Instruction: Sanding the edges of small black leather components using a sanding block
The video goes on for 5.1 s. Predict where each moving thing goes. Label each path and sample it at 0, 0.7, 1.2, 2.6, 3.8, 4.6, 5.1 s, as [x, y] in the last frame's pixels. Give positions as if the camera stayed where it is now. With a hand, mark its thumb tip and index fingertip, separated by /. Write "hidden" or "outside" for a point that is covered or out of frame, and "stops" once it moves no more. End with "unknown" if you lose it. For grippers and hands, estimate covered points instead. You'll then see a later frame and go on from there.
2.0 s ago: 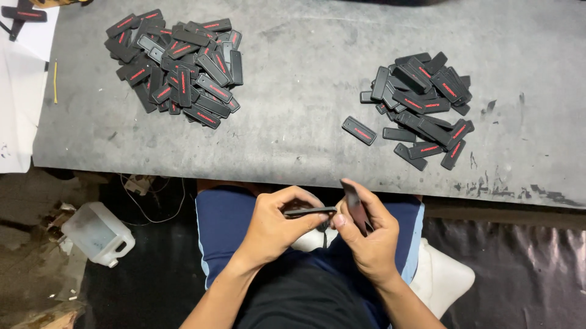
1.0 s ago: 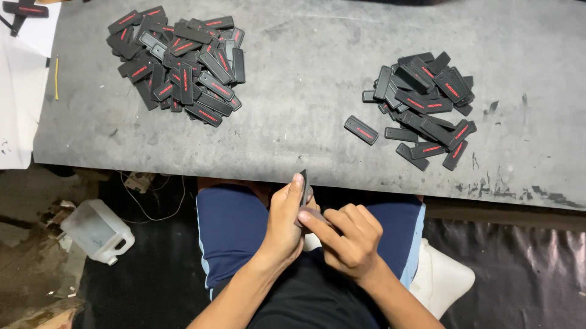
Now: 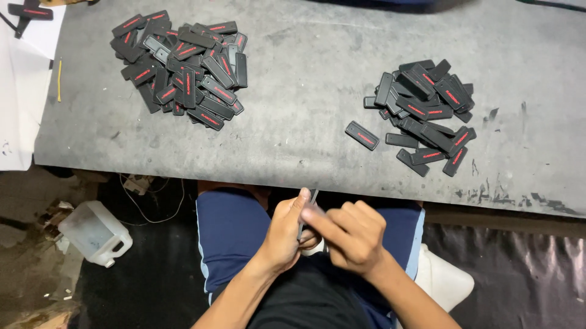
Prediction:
black leather tab: [308, 212] [312, 217] [300, 210] [205, 90] stops
black leather tab: [362, 135] [362, 135] [362, 135] [362, 135] [301, 204] [320, 214] [302, 204]
reddish-brown sanding strip: [309, 212] [336, 192] [327, 202] [373, 158] [348, 194] [333, 199] [323, 212]
left hand: [304, 190]/[307, 225] [307, 195]/[308, 225] [295, 187]/[310, 220] [320, 149]/[332, 148] [301, 177]/[309, 195] [321, 193]/[329, 192] [300, 180]/[306, 190]
right hand: [330, 228]/[307, 212] [304, 226]/[331, 160] [288, 244]/[330, 172] [357, 157]/[366, 144] [342, 195]/[341, 173] [339, 202]/[336, 193] [340, 219]/[349, 186]

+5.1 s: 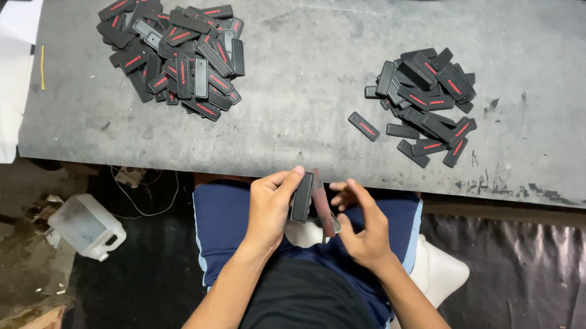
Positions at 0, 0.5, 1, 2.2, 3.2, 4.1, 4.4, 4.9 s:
black leather tab: [302, 196] [294, 195] [311, 206] [309, 214] [312, 212] [314, 219] [313, 214] [313, 219]
reddish-brown sanding strip: [323, 205] [363, 198] [324, 194] [321, 193] [314, 211] [331, 192] [316, 218] [318, 213]
left hand: [300, 172]/[307, 183] [292, 168]/[301, 182] [310, 178]/[320, 196] [314, 178]/[318, 200] [320, 181]/[326, 201] stops
right hand: [340, 211]/[351, 178] [366, 198]/[350, 163] [327, 205]/[325, 178] [329, 204]/[320, 185] [331, 224]/[311, 206] [344, 208]/[327, 186] [340, 228]/[318, 207] [329, 228]/[314, 206]

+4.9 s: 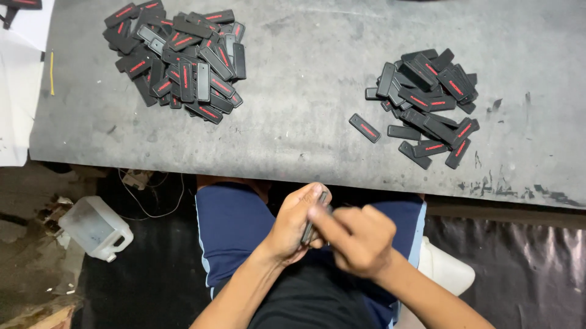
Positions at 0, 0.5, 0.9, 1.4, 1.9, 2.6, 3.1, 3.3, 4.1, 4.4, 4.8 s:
black leather tab: [313, 219] [307, 217] [312, 200] [313, 196] [315, 200] [310, 203] [314, 207] [312, 197] [313, 202] [313, 199] [307, 194]
reddish-brown sanding strip: [317, 214] [354, 173] [366, 201] hidden hidden [321, 204] [326, 201] [325, 204] [324, 204] [323, 204] [335, 205]
left hand: [318, 185]/[322, 202] [306, 185]/[318, 205] [309, 194]/[315, 196] [312, 190]/[322, 194] [315, 202]/[324, 201] [319, 200]/[323, 198] [323, 205]/[326, 209] [315, 196]/[321, 199] [324, 203]/[325, 206] [322, 203]/[326, 203] [305, 193]/[311, 203]
right hand: [327, 228]/[312, 207] [360, 178]/[347, 159] [370, 218]/[364, 181] unknown

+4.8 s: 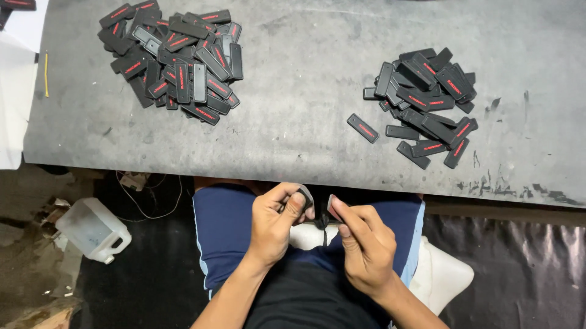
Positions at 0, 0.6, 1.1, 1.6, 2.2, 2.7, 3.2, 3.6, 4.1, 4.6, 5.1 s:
black leather tab: [306, 197] [306, 214] [311, 225] [311, 220] [318, 217] [316, 219] [309, 218] [324, 224] [327, 216] [302, 200] [301, 215]
reddish-brown sanding strip: [333, 208] [347, 187] [323, 205] [352, 204] [352, 210] [347, 204] [326, 221] [335, 218] [356, 213] [324, 231] [314, 196]
left hand: [304, 196]/[310, 206] [306, 198]/[310, 212] [314, 207]/[322, 220] [309, 209]/[315, 227] [313, 213]/[320, 223] [313, 217]/[317, 222] [312, 219]/[317, 221] [333, 220]/[334, 224] [322, 216]/[327, 207] [283, 172]/[303, 190] [296, 178]/[310, 204]
right hand: [342, 225]/[336, 202] [350, 207]/[344, 186] [339, 219]/[326, 200] [338, 218]/[339, 184] [328, 224]/[340, 179] [343, 217]/[334, 180] [342, 239]/[331, 210] [347, 232]/[337, 209] [337, 219]/[352, 183] [310, 226]/[322, 208] [322, 211]/[317, 187]

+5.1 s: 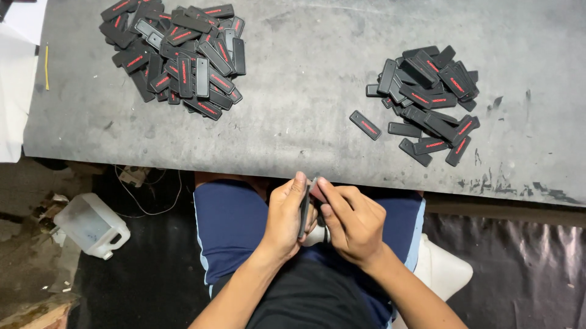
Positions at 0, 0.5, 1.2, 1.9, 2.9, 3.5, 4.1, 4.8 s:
black leather tab: [304, 210] [309, 205] [318, 192] [315, 208] [308, 205] [308, 211] stops
reddish-brown sanding strip: [318, 191] [312, 202] [309, 222] [324, 186] [316, 190] [318, 190] [318, 191] [351, 156]
left hand: [299, 173]/[313, 199] [309, 169]/[320, 194] [321, 158]/[328, 185] [318, 164]/[327, 192] [314, 163]/[320, 190] [316, 167]/[324, 196] [314, 168]/[318, 196] [309, 168]/[323, 199]
right hand: [326, 205]/[321, 181] [318, 221]/[310, 201] [329, 224]/[313, 203] [331, 210]/[322, 187] [327, 211]/[314, 191] [327, 220]/[316, 197] [329, 217]/[316, 195] [358, 167]/[348, 144]

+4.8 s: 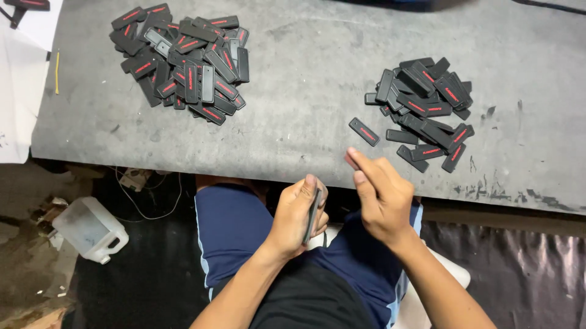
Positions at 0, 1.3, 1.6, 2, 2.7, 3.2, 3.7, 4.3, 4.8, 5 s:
black leather tab: [312, 216] [325, 198] [321, 199] [324, 207] [321, 208] [306, 186] [309, 200] [308, 191] [311, 207] [316, 215]
reddish-brown sanding strip: [352, 162] [340, 206] [335, 207] [333, 203] [331, 205] [331, 207] [322, 199] [321, 204] [323, 205] [336, 176]
left hand: [311, 173]/[324, 204] [328, 200]/[330, 203] [324, 201]/[327, 201] [335, 207]/[335, 212] [334, 206]/[332, 214] [310, 189]/[314, 196] [317, 199]/[321, 200] [309, 194]/[315, 197] [317, 208]/[321, 218] [318, 211]/[323, 226]
right hand: [359, 173]/[349, 151] [349, 220]/[343, 198] [345, 218]/[336, 198] [345, 216]/[334, 194] [344, 217]/[332, 196] [345, 219]/[335, 199] [333, 214]/[325, 194] [332, 218]/[324, 200] [339, 216]/[326, 199] [349, 189]/[332, 168]

